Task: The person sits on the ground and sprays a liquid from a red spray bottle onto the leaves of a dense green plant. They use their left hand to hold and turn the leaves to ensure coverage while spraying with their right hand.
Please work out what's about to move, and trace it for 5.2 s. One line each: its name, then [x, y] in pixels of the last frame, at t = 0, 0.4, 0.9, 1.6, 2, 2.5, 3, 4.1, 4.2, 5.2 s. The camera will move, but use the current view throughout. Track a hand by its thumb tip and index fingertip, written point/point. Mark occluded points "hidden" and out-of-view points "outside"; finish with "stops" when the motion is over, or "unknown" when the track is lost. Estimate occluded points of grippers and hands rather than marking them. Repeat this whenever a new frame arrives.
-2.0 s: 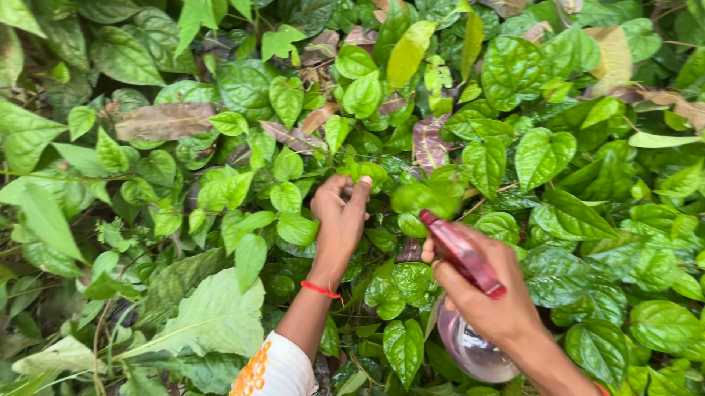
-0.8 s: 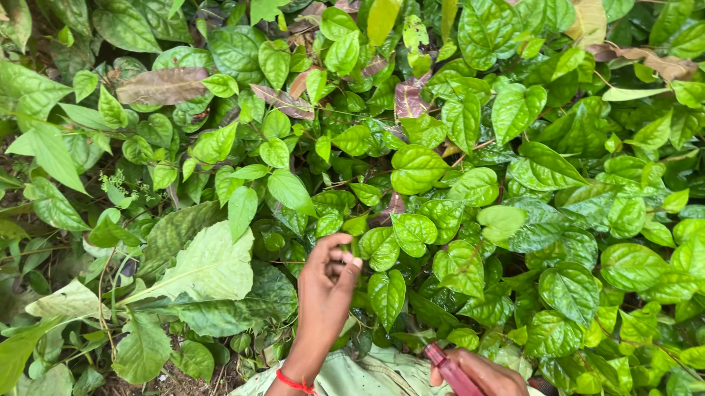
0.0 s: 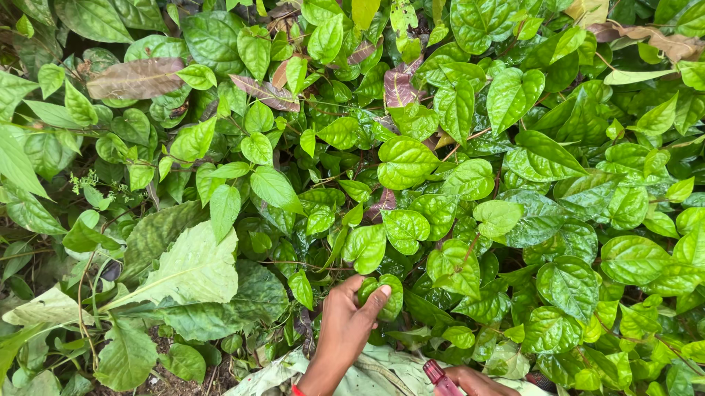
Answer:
red spray bottle with clear pink body: [443, 382] [462, 395] outside outside outside outside outside outside outside outside
left hand: [389, 287]/[382, 292] [379, 309]/[393, 292] [412, 344]/[400, 322] [419, 300]/[412, 279] [407, 344]/[440, 298] [377, 335]/[392, 329] [347, 340]/[322, 301] [355, 332]/[348, 309] [344, 329]/[341, 314] [344, 311]/[333, 293]
right hand: [435, 382]/[439, 367] outside/[449, 384] outside/[463, 381] outside/[467, 395] outside/[459, 384] [460, 395]/[455, 384] outside/[417, 391] outside outside/[413, 391] outside/[430, 392]

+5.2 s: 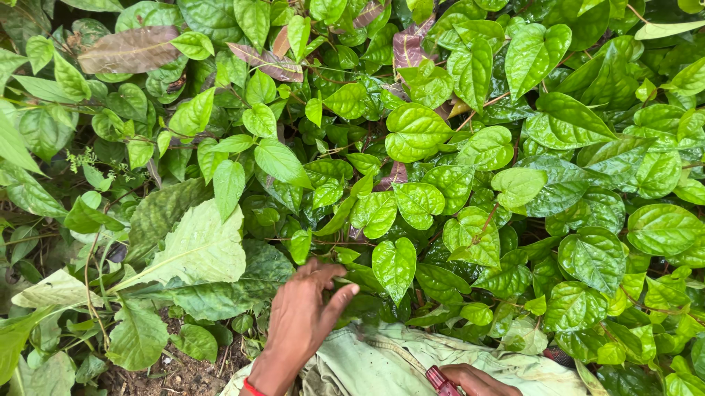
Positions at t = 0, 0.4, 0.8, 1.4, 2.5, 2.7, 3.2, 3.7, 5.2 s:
red spray bottle with clear pink body: [442, 383] [434, 384] [436, 382] [415, 379] [494, 380] [484, 384] [480, 387] [501, 376] [449, 368]
left hand: [353, 287]/[342, 269] [365, 304]/[360, 292] [328, 291]/[330, 286] [323, 256]/[327, 254] [434, 335]/[425, 306] [439, 319]/[429, 296] [411, 306]/[422, 279] [388, 305]/[386, 321] [389, 286]/[396, 254]
right hand: [446, 386]/[441, 367] [433, 384]/[447, 394] [441, 390]/[437, 374] [408, 375]/[407, 361] [487, 393]/[479, 371] outside/[476, 383] outside/[470, 381] outside/[484, 368] [438, 377]/[441, 354]

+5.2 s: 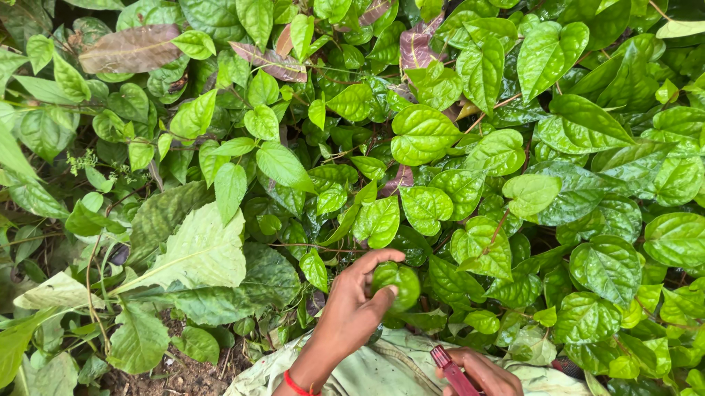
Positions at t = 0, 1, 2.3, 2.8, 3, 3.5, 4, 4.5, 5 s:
red spray bottle with clear pink body: [455, 375] [448, 362] [429, 366] [431, 364] [425, 367] [425, 367] [430, 370] [438, 367] [442, 367]
left hand: [394, 293]/[402, 259] [360, 242]/[358, 257] [374, 306]/[379, 285] [366, 311]/[384, 281] [370, 314]/[392, 270] [376, 314]/[383, 256] [370, 299]/[377, 261] [361, 297]/[358, 272] [364, 300]/[383, 276]
right hand: [444, 384]/[447, 360] [443, 375]/[444, 357] [429, 374]/[427, 355] [428, 363]/[429, 351] [427, 375]/[427, 360] [433, 378]/[428, 359] [434, 376]/[431, 359] [436, 368]/[435, 355] [439, 368]/[434, 350]

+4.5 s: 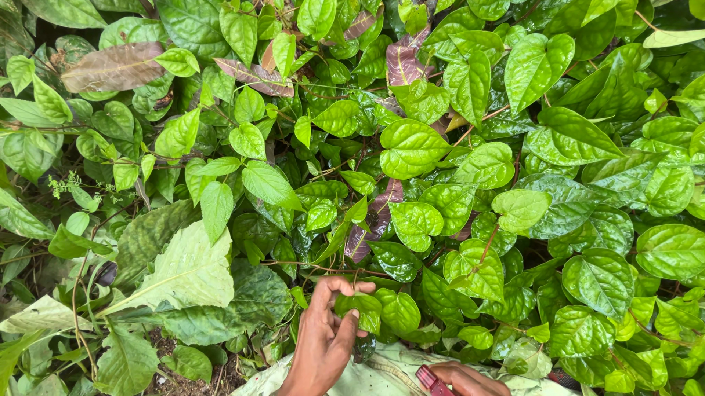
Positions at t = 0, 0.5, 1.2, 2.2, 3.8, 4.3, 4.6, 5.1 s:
red spray bottle with clear pink body: [435, 383] [440, 383] [433, 388] [448, 390] hidden outside outside outside
left hand: [353, 315]/[349, 290] [356, 318]/[375, 293] [362, 324]/[370, 280] [368, 316]/[353, 272] [274, 237]/[285, 234] [270, 208]/[260, 169] [269, 181]/[245, 164] [248, 256]/[230, 231]
right hand: [433, 383]/[432, 371] [436, 384]/[431, 366] [436, 395]/[434, 380] [443, 394]/[439, 372] unknown

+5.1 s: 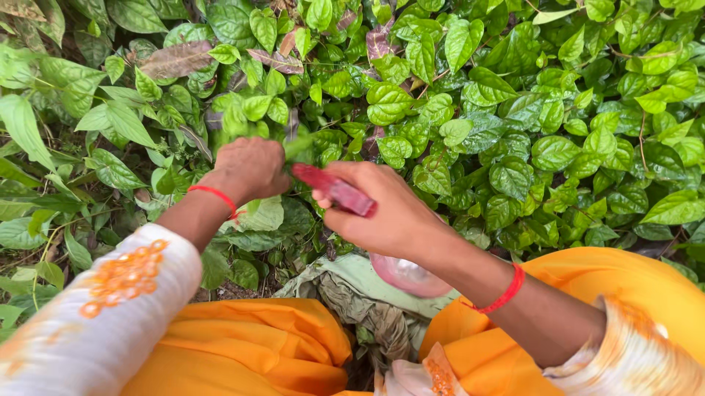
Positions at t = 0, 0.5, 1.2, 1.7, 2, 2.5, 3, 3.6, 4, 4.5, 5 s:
red spray bottle with clear pink body: [386, 236] [422, 188] [436, 220] [473, 161] [471, 153] [448, 145] [431, 143] [428, 145] [432, 150] [437, 156] [475, 153]
left hand: [285, 181]/[270, 167] [290, 182]/[274, 174] [360, 133]/[360, 131] [385, 92]/[375, 91] [347, 97]/[347, 106] [339, 67]/[335, 79] [317, 110]/[314, 105] [325, 85]/[321, 81] [322, 109]/[315, 74] [316, 86]/[316, 85] [385, 89]/[377, 83]
right hand: [323, 212]/[323, 199] [357, 185]/[357, 168] [411, 194]/[400, 187] [429, 132]/[426, 130] [429, 123]/[419, 119] [407, 119]/[401, 120] [393, 119]/[381, 113] [385, 125]/[375, 118] [395, 128]/[388, 109] [398, 134]/[389, 123] [449, 111]/[442, 106]

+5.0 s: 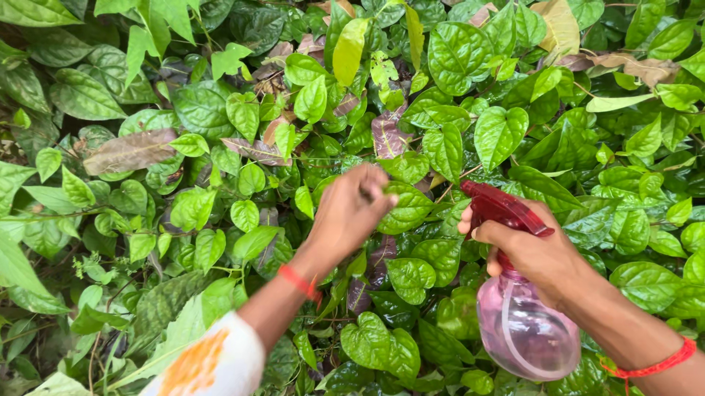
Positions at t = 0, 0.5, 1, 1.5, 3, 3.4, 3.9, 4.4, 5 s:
red spray bottle with clear pink body: [520, 295] [533, 298] [544, 299] [531, 284] [558, 259] [565, 252] [586, 316] outside outside
left hand: [390, 199]/[379, 188] [424, 161]/[415, 161] [413, 177]/[422, 149] [422, 194]/[423, 158] [452, 149]/[423, 131] [454, 153]/[421, 146] [469, 286]/[471, 217] [382, 364]/[391, 329] outside/[404, 389]
right hand: [477, 232]/[465, 221] [491, 240]/[480, 233] [494, 244]/[483, 240] [482, 237]/[473, 232] [513, 213]/[501, 204] [516, 216]/[513, 207] [547, 294]/[536, 257] outside/[416, 363] [488, 343]/[494, 317]

